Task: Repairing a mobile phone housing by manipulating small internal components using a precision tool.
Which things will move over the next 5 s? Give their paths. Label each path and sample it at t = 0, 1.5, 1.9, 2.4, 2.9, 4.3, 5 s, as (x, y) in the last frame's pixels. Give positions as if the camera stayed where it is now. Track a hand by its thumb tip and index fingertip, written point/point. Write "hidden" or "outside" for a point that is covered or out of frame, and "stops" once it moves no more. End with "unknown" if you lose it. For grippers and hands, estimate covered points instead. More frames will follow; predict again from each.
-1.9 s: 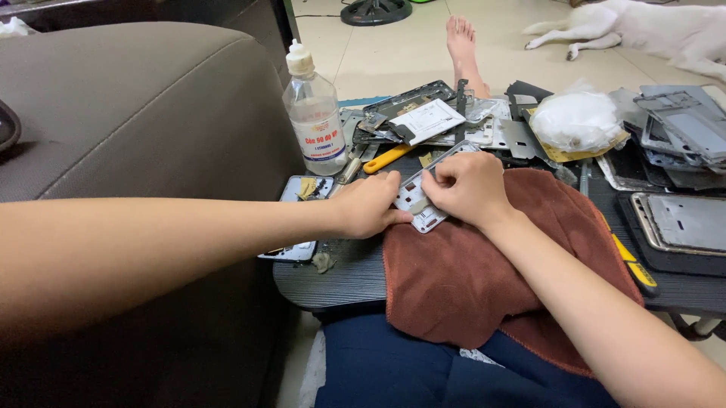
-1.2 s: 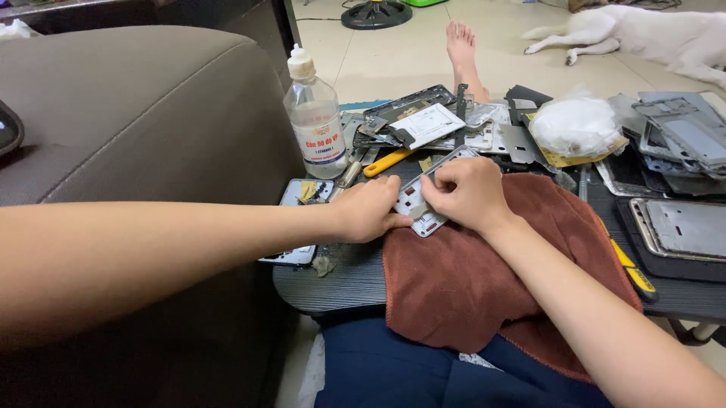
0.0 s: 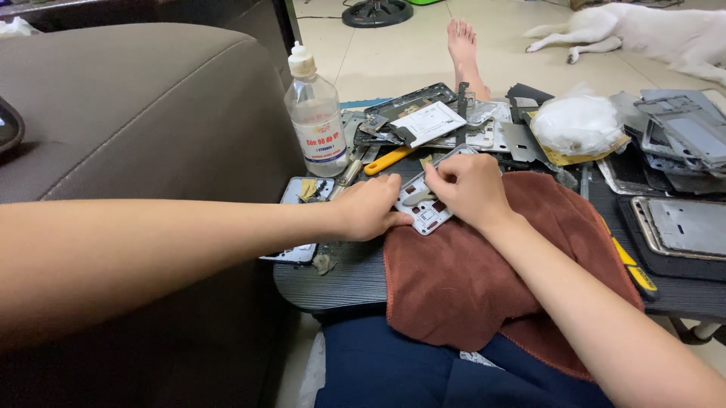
left hand: (411, 217)/(390, 198) (411, 219)/(390, 198) (412, 220)/(391, 198) (412, 220)/(391, 199) (411, 219)/(391, 199) (397, 220)/(396, 186) (389, 223)/(388, 187)

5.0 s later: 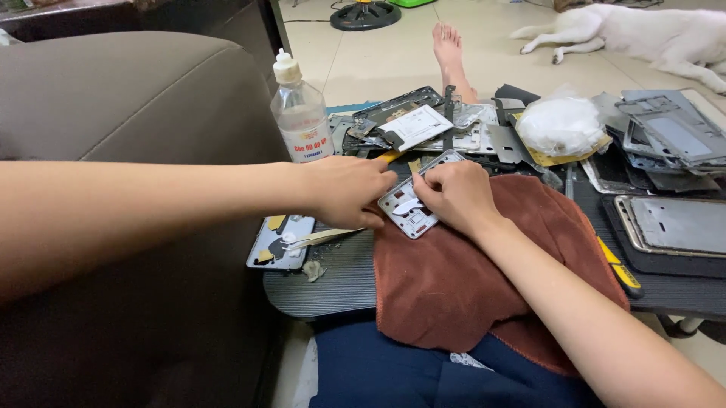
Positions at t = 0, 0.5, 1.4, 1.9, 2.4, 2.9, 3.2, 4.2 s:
thin metal scraper blade: (408, 206) (414, 213) (417, 221) (419, 218) (421, 218) (418, 218) (418, 218) (412, 213)
left hand: (379, 224)/(379, 189) (410, 234)/(373, 191) (414, 238)/(381, 200) (416, 238)/(383, 199) (416, 237)/(383, 199) (415, 238)/(385, 200) (414, 238)/(384, 199) (392, 228)/(378, 195)
right hand: (415, 176)/(440, 200) (411, 184)/(439, 202) (421, 191)/(446, 206) (427, 192)/(447, 205) (428, 192)/(445, 205) (428, 190)/(445, 203) (428, 187)/(445, 201) (428, 183)/(447, 201)

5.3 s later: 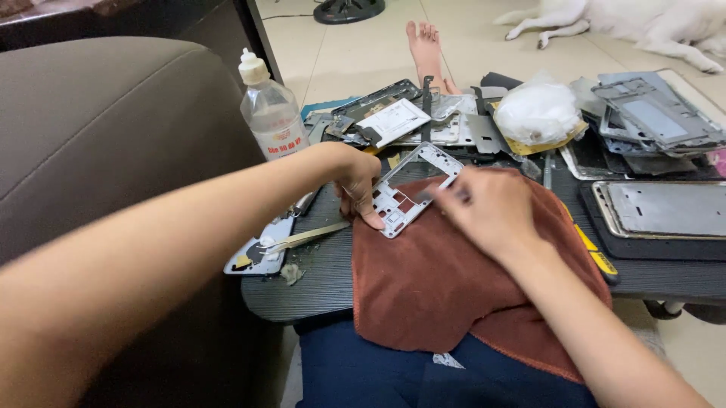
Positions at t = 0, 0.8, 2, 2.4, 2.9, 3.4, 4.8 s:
silver phone midframe: (413, 189) (415, 184) (398, 238) (376, 252) stops
thin metal scraper blade: (428, 193) (456, 158) (425, 188) (252, 213) hidden hidden hidden
metal tweezers: (309, 236) (309, 236) (309, 236) (309, 236) (308, 241) (361, 213) (362, 213)
small white cotton wad: (269, 248) (269, 248) (269, 248) (269, 248) (269, 248) hidden (335, 217)
black and yellow triangular pick: (255, 253) (255, 253) (255, 253) (262, 250) (273, 246) hidden (384, 252)
left hand: (375, 232)/(363, 202) (380, 173)/(374, 176) (376, 196)/(384, 203) (264, 204)/(268, 197) (256, 252)/(268, 218) (264, 236)/(265, 225) (329, 211)/(335, 211)
right hand: (431, 191)/(460, 196) (463, 172)/(477, 176) (462, 167)/(462, 162) (415, 191)/(414, 195) (324, 242)/(327, 234) (346, 213)/(342, 198) (373, 211)/(371, 209)

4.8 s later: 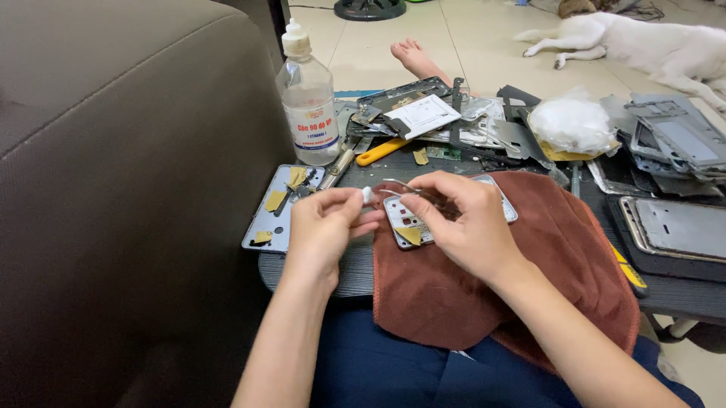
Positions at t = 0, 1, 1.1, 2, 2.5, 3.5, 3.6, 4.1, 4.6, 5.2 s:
silver phone midframe: (447, 212) (447, 212) (447, 212) (434, 217) (446, 208) (463, 203) (461, 202) (457, 205) (466, 189) (451, 204)
metal tweezers: (403, 189) (418, 202) (439, 195) (435, 208) (442, 200) (450, 204) (453, 205) (447, 209) (464, 213) (458, 208)
small white cotton wad: (366, 195) (390, 203) (410, 189) (410, 212) (413, 209) (420, 204) (419, 205) (416, 211) hidden hidden
left hand: (355, 191)/(359, 194) (371, 200)/(366, 186) (378, 208)/(385, 197) (393, 232)/(372, 191) (401, 236)/(389, 190) (402, 227)/(375, 205) (398, 250)/(381, 232) (386, 276)/(372, 252) (425, 249)/(424, 240) (405, 281)/(401, 261)
right hand: (406, 193)/(404, 190) (419, 200)/(417, 206) (435, 192)/(433, 197) (440, 205)/(443, 206) (439, 209)/(442, 209) (439, 210)/(443, 210) (439, 209)/(441, 210) (435, 213)/(439, 214) (437, 211)/(441, 216) (434, 209)/(439, 210)

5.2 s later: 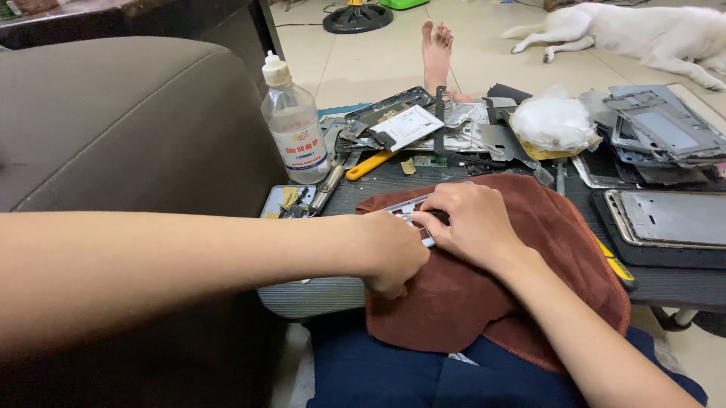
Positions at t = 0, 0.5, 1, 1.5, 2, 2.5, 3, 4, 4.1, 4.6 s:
silver phone midframe: (417, 215) (415, 212) (438, 221) (434, 218) (440, 217) (426, 223) (441, 216) stops
metal tweezers: (433, 215) (432, 215) (449, 195) (467, 180) (461, 200) (437, 205) (481, 193) (496, 187) stops
small white cotton wad: hidden hidden (422, 195) (443, 178) (437, 200) (415, 204) (452, 185) (465, 178) stops
left hand: (398, 288)/(394, 268) (395, 289)/(396, 268) (406, 278)/(391, 249) (438, 239)/(404, 216) (455, 240)/(410, 203) stops
right hand: (420, 215)/(425, 215) (418, 219)/(425, 217) (443, 196)/(447, 193) (462, 182)/(470, 183) (459, 201)/(463, 201) (428, 207)/(431, 207) (473, 190)/(479, 191) (484, 185)/(491, 187) stops

